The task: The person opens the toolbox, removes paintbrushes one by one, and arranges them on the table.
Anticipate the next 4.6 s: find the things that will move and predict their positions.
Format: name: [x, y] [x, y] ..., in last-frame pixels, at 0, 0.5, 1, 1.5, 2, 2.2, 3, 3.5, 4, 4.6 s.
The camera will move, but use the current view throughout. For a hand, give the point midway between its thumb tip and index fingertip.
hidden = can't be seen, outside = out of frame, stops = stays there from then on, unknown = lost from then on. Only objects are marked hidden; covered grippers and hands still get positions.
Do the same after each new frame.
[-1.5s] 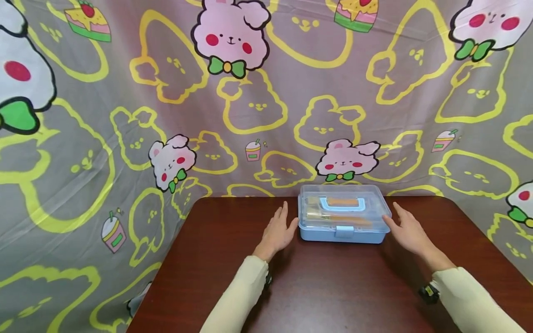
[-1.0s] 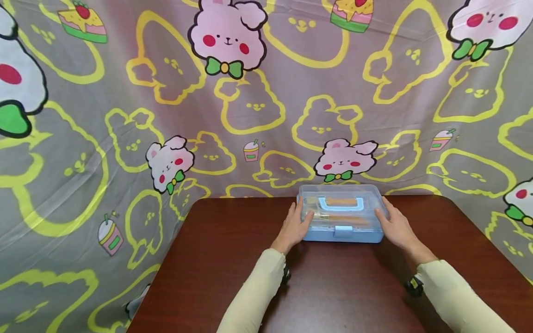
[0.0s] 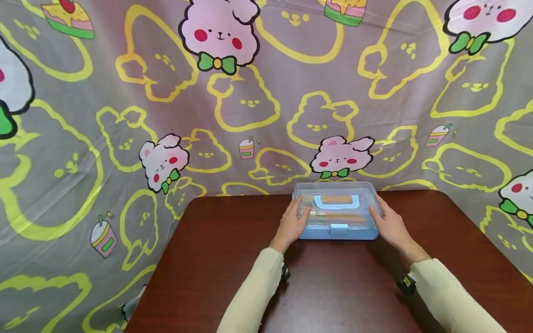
blue plastic toolbox with clear lid: [337, 212] [334, 215] [330, 216] [324, 219] [318, 222] [314, 224] [301, 228] [295, 233] [284, 237] [272, 240]
left hand: [305, 201] [302, 204] [298, 207] [292, 210] [285, 215] [282, 217] [268, 223] [260, 226] [248, 231] [236, 236]
right hand: [375, 200] [371, 203] [368, 204] [362, 207] [354, 211] [352, 212] [338, 218] [331, 222] [319, 226] [307, 228]

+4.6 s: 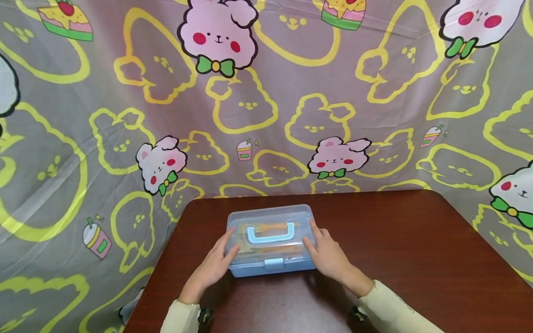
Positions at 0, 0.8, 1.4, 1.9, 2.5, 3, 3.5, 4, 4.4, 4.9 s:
blue plastic toolbox with clear lid: [272, 240] [261, 243] [259, 244] [259, 246] [259, 249] [258, 250] [259, 249] hidden hidden hidden
left hand: [236, 237] [224, 240] unknown
right hand: [306, 228] [295, 232] [294, 234] [294, 237] [294, 240] [294, 242] [292, 247] [267, 292] [264, 295] [266, 283]

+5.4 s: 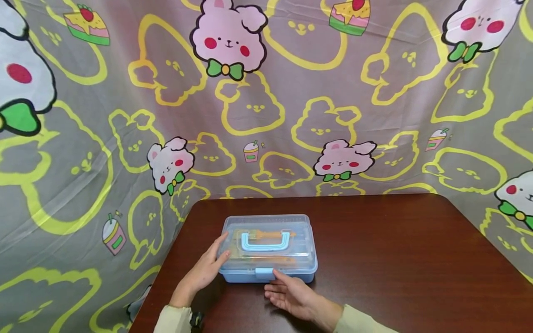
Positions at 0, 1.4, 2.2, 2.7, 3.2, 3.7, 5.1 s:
right hand: [271, 278] [269, 279] [270, 281] [268, 282] [270, 283] [270, 285] [297, 278]

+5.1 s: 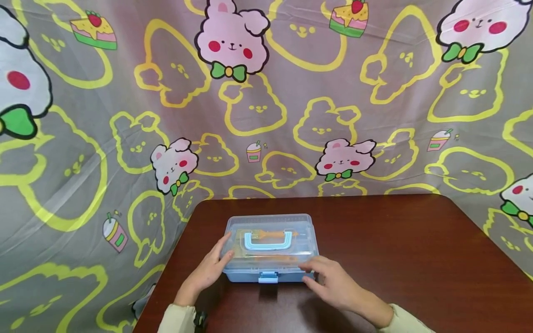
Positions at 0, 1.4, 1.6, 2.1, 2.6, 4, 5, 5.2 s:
left hand: [232, 242] [233, 246] [233, 245] [233, 240] [228, 236] [236, 255] stops
right hand: [299, 275] [310, 256] [311, 256] [312, 254] [311, 247] [313, 213] [314, 194] [314, 191]

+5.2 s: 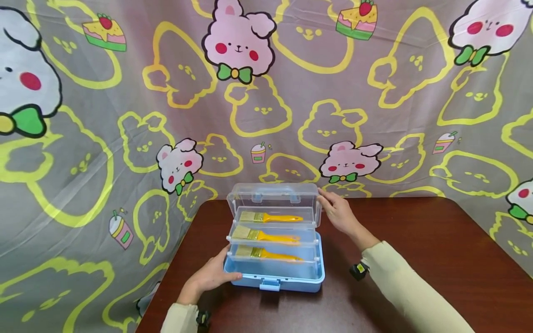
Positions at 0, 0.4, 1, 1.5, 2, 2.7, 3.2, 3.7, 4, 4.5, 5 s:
right hand: [318, 193] [318, 189] [318, 197] [317, 203] [318, 206] [318, 211] [318, 214] [316, 219] [316, 220] [318, 223] [315, 227]

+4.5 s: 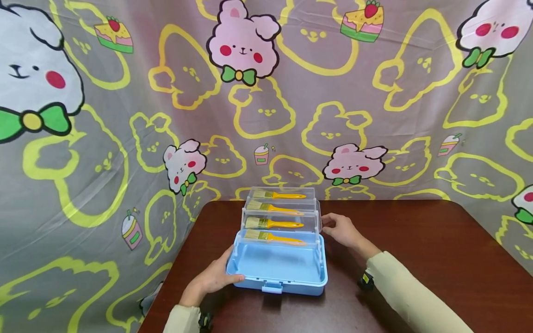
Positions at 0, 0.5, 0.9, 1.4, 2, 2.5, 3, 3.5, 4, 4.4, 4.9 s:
yellow-handled paintbrush: [272, 237] [272, 237] [272, 237] [272, 237] [272, 237] [272, 237] [276, 237] [276, 238] [280, 234] [288, 226] [313, 217]
right hand: [321, 225] [318, 229] [306, 236] [298, 240] [295, 246] [292, 242] [288, 238] [283, 238] [287, 234] [298, 230] [315, 226]

